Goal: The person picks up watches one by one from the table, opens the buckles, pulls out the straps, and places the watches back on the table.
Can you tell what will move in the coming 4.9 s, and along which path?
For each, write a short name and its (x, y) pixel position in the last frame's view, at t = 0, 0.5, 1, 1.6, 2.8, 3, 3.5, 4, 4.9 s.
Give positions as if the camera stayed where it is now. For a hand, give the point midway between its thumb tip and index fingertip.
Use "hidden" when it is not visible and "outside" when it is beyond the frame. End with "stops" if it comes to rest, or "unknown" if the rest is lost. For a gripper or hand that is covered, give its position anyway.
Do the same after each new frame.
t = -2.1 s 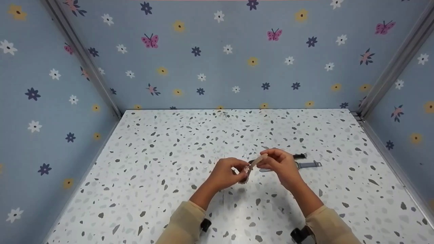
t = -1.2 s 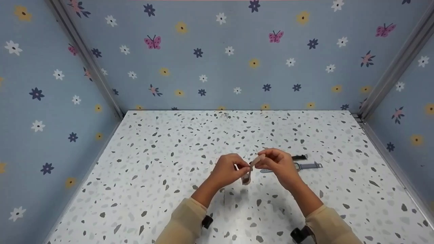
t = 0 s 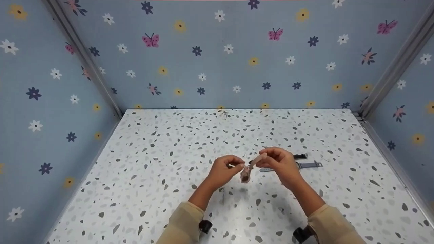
pink wristwatch: (245, 177) (244, 179) (246, 179) (244, 180) (243, 186) (244, 185) (246, 181) (250, 177) (252, 172)
left hand: (240, 162) (242, 168) (244, 163) (243, 166) (243, 161) (242, 158) (240, 155) (237, 154) (231, 151)
right hand: (255, 152) (255, 153) (251, 149) (252, 147) (246, 164) (243, 172) (246, 165) (253, 159) (260, 155)

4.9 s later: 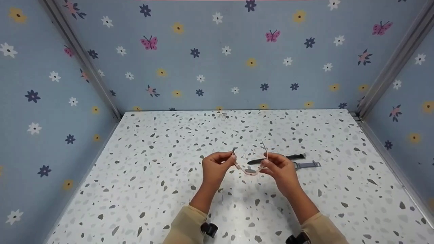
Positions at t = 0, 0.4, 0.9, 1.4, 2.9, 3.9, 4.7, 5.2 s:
pink wristwatch: (251, 172) (251, 167) (251, 161) (244, 159) (226, 162) (223, 165) stops
left hand: (230, 152) (224, 148) (220, 151) (219, 148) (208, 150) (197, 162) (167, 146) (171, 140)
right hand: (258, 156) (264, 155) (265, 153) (268, 155) (270, 156) (287, 155) (313, 141) (312, 137)

